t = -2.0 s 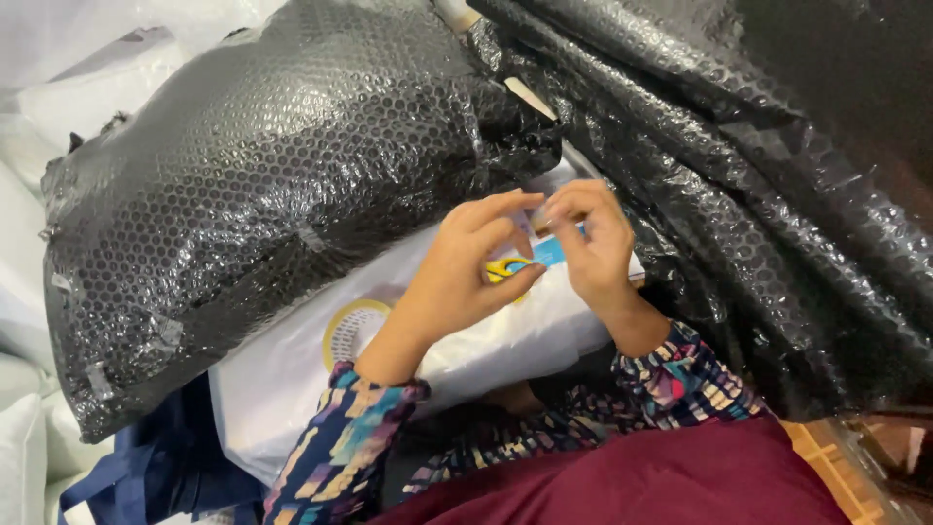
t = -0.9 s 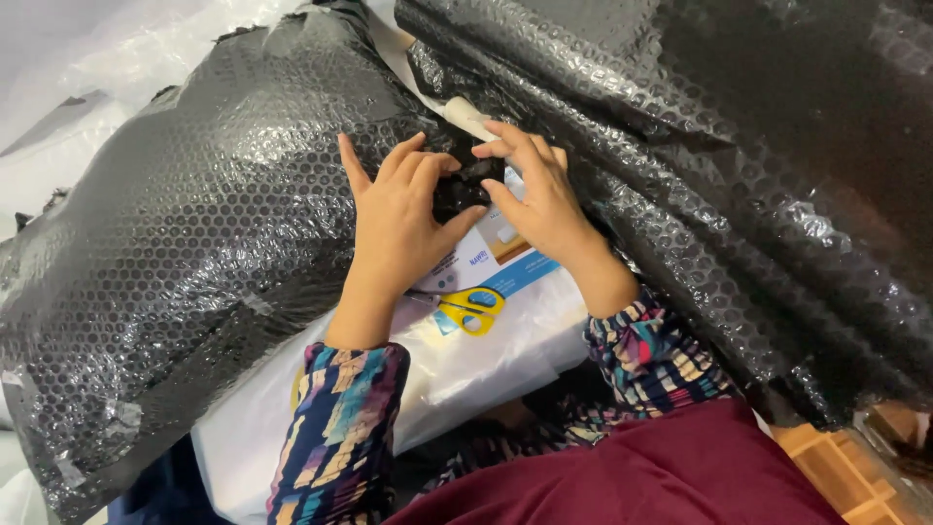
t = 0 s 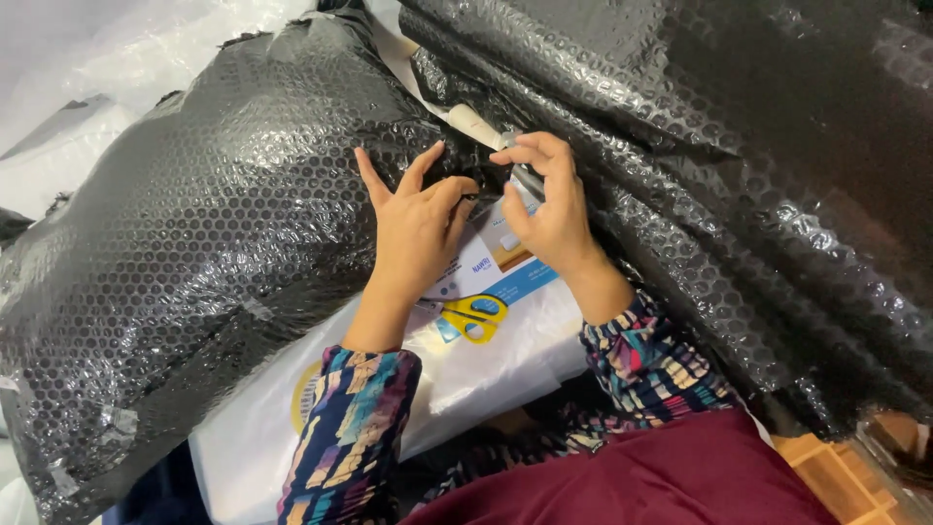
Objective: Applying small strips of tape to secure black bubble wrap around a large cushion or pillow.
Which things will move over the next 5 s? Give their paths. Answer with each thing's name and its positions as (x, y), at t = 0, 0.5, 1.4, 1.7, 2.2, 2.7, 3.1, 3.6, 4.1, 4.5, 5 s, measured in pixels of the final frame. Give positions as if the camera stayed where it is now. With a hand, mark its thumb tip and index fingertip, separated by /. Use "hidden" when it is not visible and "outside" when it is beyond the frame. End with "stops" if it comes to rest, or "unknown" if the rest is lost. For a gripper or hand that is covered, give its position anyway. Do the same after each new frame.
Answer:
small strip of clear tape: (499, 166) (486, 181) (478, 179) (477, 178) (472, 192) (479, 213) (479, 183) (448, 185) stops
left hand: (471, 196)/(472, 193) (471, 184)/(467, 178) (463, 184)/(471, 180) (472, 190)/(476, 199) (481, 184)/(476, 194) (473, 181)/(473, 195) (456, 188)/(468, 182) (452, 184)/(454, 176) (450, 183)/(454, 178) (448, 180)/(449, 185) (451, 183)/(457, 190)
right hand: (503, 183)/(518, 142) (491, 200)/(506, 153) (497, 171)/(495, 170) (502, 179)/(493, 176) (494, 190)/(487, 190) (502, 204)/(503, 213) (506, 176)/(501, 174) (473, 188)/(470, 181) (485, 175)/(482, 172) (477, 173)/(478, 175) (475, 172)/(480, 169)

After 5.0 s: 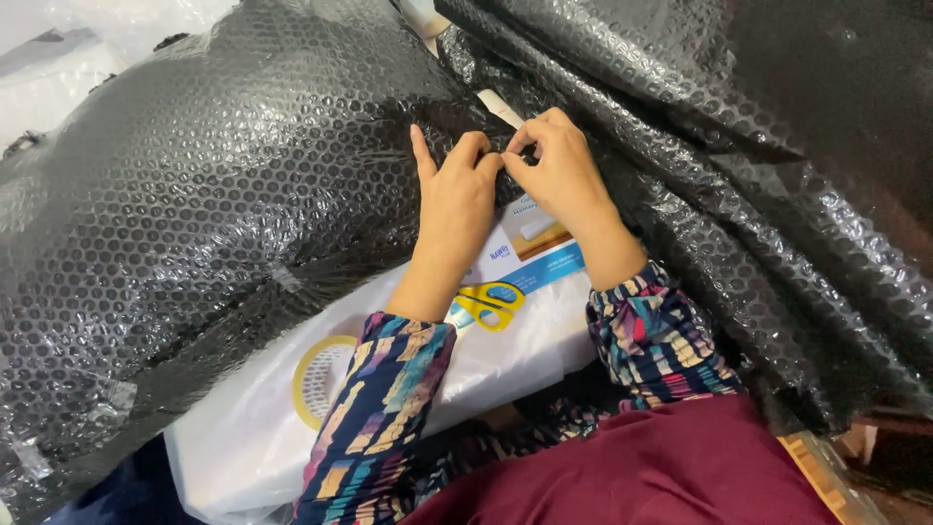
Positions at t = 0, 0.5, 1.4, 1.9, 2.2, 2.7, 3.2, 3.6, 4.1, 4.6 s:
pillow wrapped in black bubble wrap: (236, 219) (231, 221) (240, 211) (254, 204) (264, 201) (242, 230) (263, 278) (247, 271) (284, 334) (259, 311)
roll of clear tape: (332, 382) (332, 382) (332, 382) (332, 382) (332, 382) (370, 377) (522, 288) (551, 293) stops
small strip of clear tape: (500, 157) (494, 157) (465, 180) (443, 197) (443, 197) (443, 197) (443, 197) (443, 197) hidden hidden
left hand: (487, 164)/(493, 172) (489, 167)/(499, 165) (422, 184)/(415, 164) outside outside/(13, 385) outside/(15, 394) (7, 481)/(45, 441) (58, 383)/(83, 360) (179, 519)/(159, 503) outside
right hand: (511, 156)/(516, 153) (506, 152)/(522, 121) (524, 143)/(518, 142) (490, 199)/(470, 194) (434, 204)/(427, 180) (406, 414)/(404, 395) (527, 316)/(532, 243) (400, 207)/(398, 203) (401, 237)/(422, 214) (279, 178)/(294, 172)

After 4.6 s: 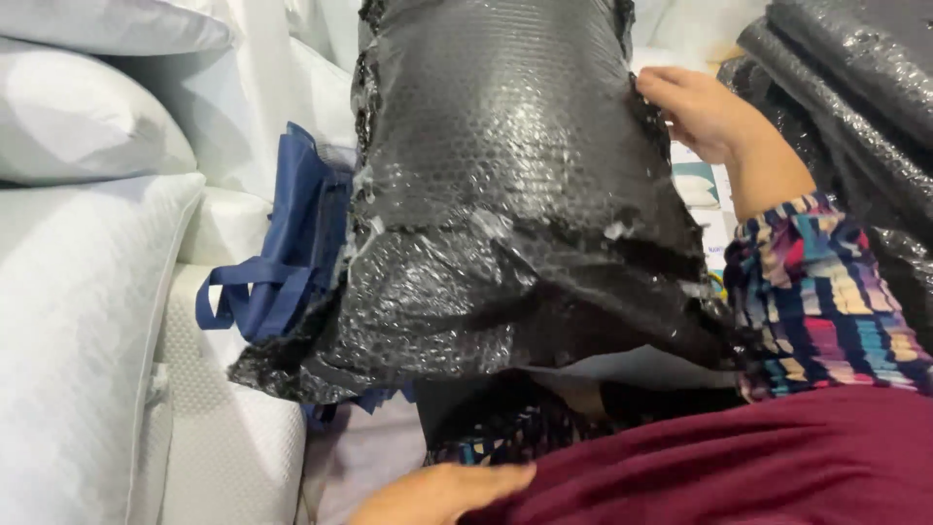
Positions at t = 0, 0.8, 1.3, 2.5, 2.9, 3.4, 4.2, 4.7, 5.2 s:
pillow wrapped in black bubble wrap: (510, 182) (510, 185) (528, 176) (535, 151) (509, 110) (519, 107) (513, 97) (525, 88) (546, 88)
left hand: outside/(532, 473) (365, 183)/(348, 185) (398, 259)/(394, 238) (616, 279)/(559, 256) (628, 244)/(592, 207) (504, 174)/(484, 134) (694, 306)/(718, 254) (708, 260)/(708, 233) (690, 253)/(731, 222)
right hand: (639, 81)/(630, 87) (605, 88)/(629, 89) (610, 41)/(606, 4) (637, 7)/(659, 20) (640, 10)/outside (766, 186)/(744, 138) (759, 313)/(739, 254) (709, 253)/(723, 249) (750, 279)/(744, 282)

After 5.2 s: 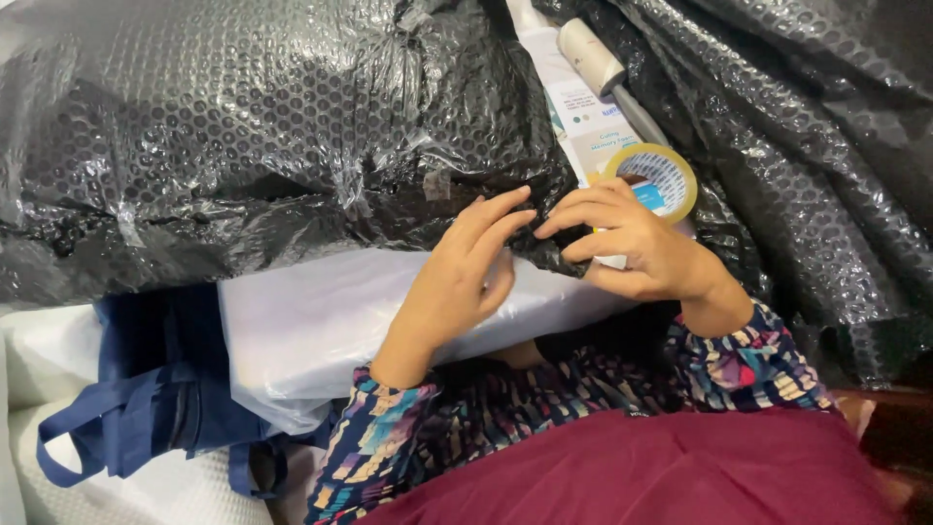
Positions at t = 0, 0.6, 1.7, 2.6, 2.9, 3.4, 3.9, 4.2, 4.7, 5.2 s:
pillow wrapped in black bubble wrap: (262, 131) (259, 130) (249, 133) (245, 127) (243, 128) (238, 129) (241, 130) (237, 134) (236, 135) (252, 126)
left hand: (511, 250)/(534, 209) (490, 247)/(482, 213) (485, 186)/(484, 171) (481, 183)/(478, 158) (484, 180)/(477, 165) (473, 161)/(468, 155) (466, 158)/(477, 157) (467, 162)/(477, 157) (466, 148)/(473, 137) (319, 203)/(304, 196)
right hand: (573, 263)/(572, 265) (522, 228)/(516, 203) (508, 156)/(499, 133) (513, 158)/(504, 153) (510, 153)/(508, 157) (501, 135)/(496, 130) (493, 147)/(506, 108) (496, 134)/(506, 110) (509, 111)/(512, 95) (519, 83)/(531, 69)

